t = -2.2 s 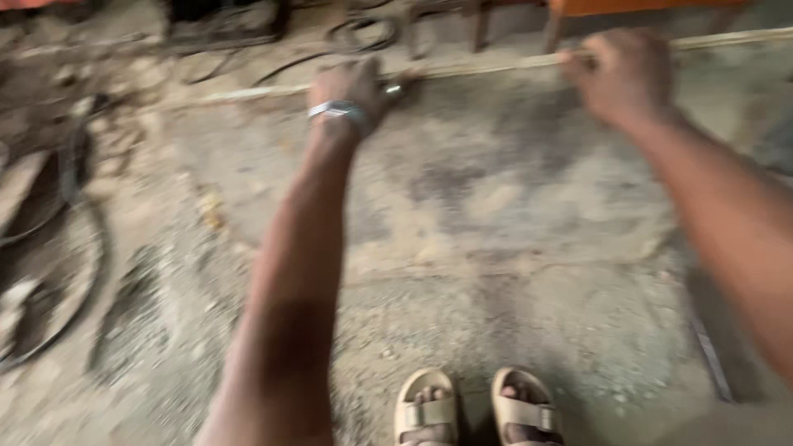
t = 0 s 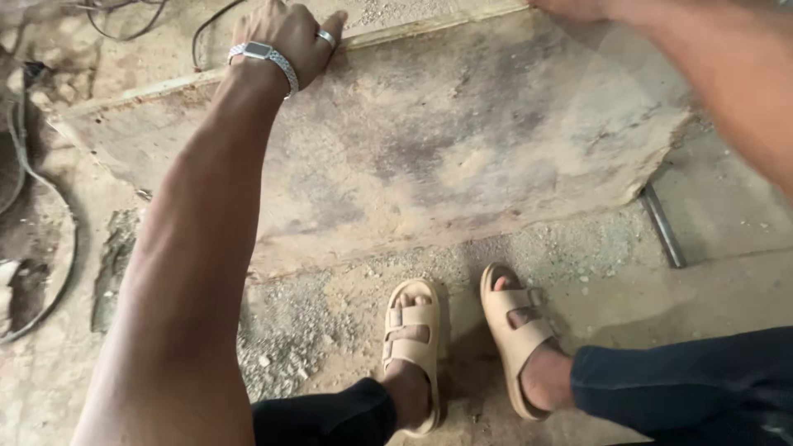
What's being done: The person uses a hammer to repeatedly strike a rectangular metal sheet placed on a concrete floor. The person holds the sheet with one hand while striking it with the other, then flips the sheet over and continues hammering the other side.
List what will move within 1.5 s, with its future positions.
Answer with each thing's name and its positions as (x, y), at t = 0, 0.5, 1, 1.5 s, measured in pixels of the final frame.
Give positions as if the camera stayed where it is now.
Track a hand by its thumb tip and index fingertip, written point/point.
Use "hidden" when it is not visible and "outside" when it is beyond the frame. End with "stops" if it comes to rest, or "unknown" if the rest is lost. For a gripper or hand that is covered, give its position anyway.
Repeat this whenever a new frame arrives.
rectangular worn metal sheet: (428, 142) (415, 132) (421, 128) (422, 168)
left hand: (340, 18)/(304, 56) (341, 7)/(329, 32) (352, 25)/(341, 50) (357, 86)/(349, 112)

